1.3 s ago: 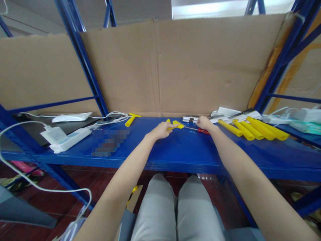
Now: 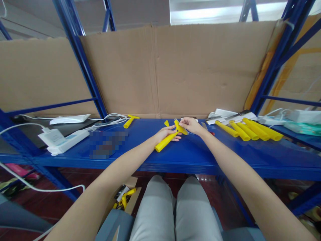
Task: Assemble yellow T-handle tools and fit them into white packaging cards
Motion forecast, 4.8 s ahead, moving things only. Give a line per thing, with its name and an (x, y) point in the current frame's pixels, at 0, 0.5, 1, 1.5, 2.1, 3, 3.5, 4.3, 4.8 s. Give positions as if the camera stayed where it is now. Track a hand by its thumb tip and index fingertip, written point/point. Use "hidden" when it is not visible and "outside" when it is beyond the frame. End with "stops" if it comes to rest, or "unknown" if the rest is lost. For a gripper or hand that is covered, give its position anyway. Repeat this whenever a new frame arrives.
red-handled screwdriver: (207, 133) (207, 133) (207, 133) (207, 133) (207, 133) (207, 133) (207, 133) (199, 121) (198, 128)
right hand: (179, 124)/(180, 125) (179, 125)/(180, 125) (178, 124)/(180, 122) (177, 126)/(179, 126) (178, 127)/(180, 127) (178, 126)/(179, 127) (189, 125)/(190, 125) (202, 125)/(202, 127) (198, 129)/(202, 132)

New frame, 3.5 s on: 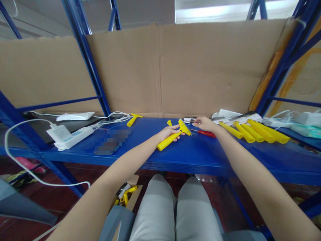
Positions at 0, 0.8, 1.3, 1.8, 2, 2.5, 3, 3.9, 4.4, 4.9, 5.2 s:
red-handled screwdriver: (200, 133) (202, 121) (201, 128) stops
left hand: (180, 132)/(182, 124) (177, 130)/(176, 123) (174, 128)/(174, 122) stops
right hand: (192, 125)/(193, 125) (205, 125)/(205, 127) (201, 129)/(205, 132) (201, 130)/(205, 133) (201, 130)/(206, 133) (201, 129)/(205, 133) (202, 128)/(205, 132) (201, 129)/(205, 133) (200, 129)/(204, 134) (201, 129)/(204, 134) (199, 131)/(207, 137)

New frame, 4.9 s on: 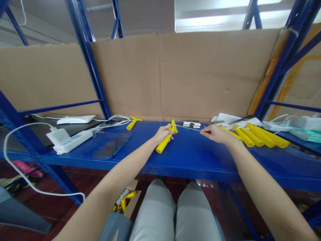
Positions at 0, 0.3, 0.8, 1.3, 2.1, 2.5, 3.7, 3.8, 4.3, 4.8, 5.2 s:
yellow T-handle scraper: (166, 141) (166, 141) (165, 140) (161, 138) stops
red-handled screwdriver: (199, 131) (199, 133) (199, 134) (196, 136) (193, 135) (193, 134) (192, 134) (192, 133) (193, 132) (195, 135) (196, 136)
left hand: (174, 132)/(173, 124) (174, 133)/(173, 124) (173, 132)/(173, 122) (170, 132)/(172, 124) (168, 130)/(170, 123) (168, 131)/(171, 124) (168, 129)/(168, 121) (168, 129)/(167, 121) (167, 130)/(169, 122) (168, 131)/(172, 123) (170, 132)/(172, 123)
right hand: (200, 132)/(204, 138) (199, 135)/(206, 141) (197, 140)/(205, 137) (197, 144)/(202, 138) (198, 139)/(203, 137) (197, 138)/(201, 140) (197, 138)/(199, 138) (198, 138)/(199, 136) (198, 137)/(200, 137) (201, 139)/(204, 140) (203, 140)/(205, 139)

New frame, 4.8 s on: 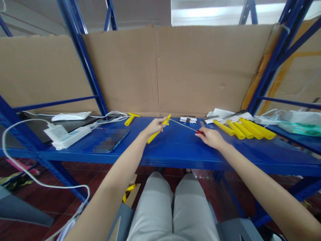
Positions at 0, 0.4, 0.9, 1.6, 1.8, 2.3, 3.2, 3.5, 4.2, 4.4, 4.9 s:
yellow T-handle scraper: (157, 131) (158, 131) (155, 131) (152, 136) stops
red-handled screwdriver: (191, 129) (192, 130) (188, 123) (185, 127) (185, 128) (184, 128) (185, 127) stops
left hand: (166, 126)/(169, 118) (167, 127)/(169, 119) (164, 125)/(164, 116) (162, 129)/(161, 121) stops
right hand: (196, 133)/(199, 134) (199, 134)/(200, 133) (194, 127)/(196, 124) (191, 130)/(192, 128) (191, 130)/(193, 130) (190, 131)/(191, 130) (190, 129)/(191, 127) stops

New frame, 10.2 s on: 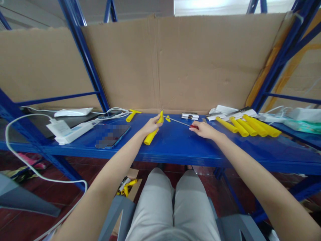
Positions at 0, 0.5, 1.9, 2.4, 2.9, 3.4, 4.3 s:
yellow T-handle scraper: (153, 132) hidden (174, 130) (174, 131) (175, 129) stops
red-handled screwdriver: (187, 125) (188, 126) (204, 128) (206, 128) stops
right hand: (190, 128)/(192, 130) (191, 128)/(193, 129) (211, 132)/(210, 132) (217, 131)/(214, 132) (219, 132)/(214, 132) (204, 124)/(202, 119) (189, 116)/(196, 114)

